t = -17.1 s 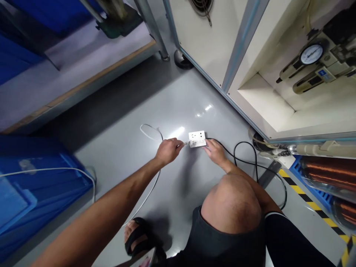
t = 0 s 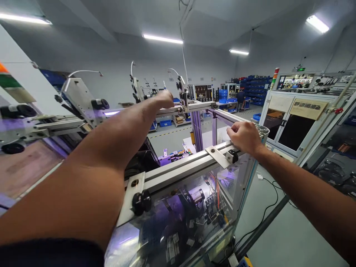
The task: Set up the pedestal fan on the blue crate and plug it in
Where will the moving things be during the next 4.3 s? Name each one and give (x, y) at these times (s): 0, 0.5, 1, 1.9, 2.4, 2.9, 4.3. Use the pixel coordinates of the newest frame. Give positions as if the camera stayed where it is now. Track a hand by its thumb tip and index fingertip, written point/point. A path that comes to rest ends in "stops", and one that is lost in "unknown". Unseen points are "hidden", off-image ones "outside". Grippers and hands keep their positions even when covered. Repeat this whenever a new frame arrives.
left hand: (174, 106)/(174, 101) (131, 15)/(108, 0) unknown

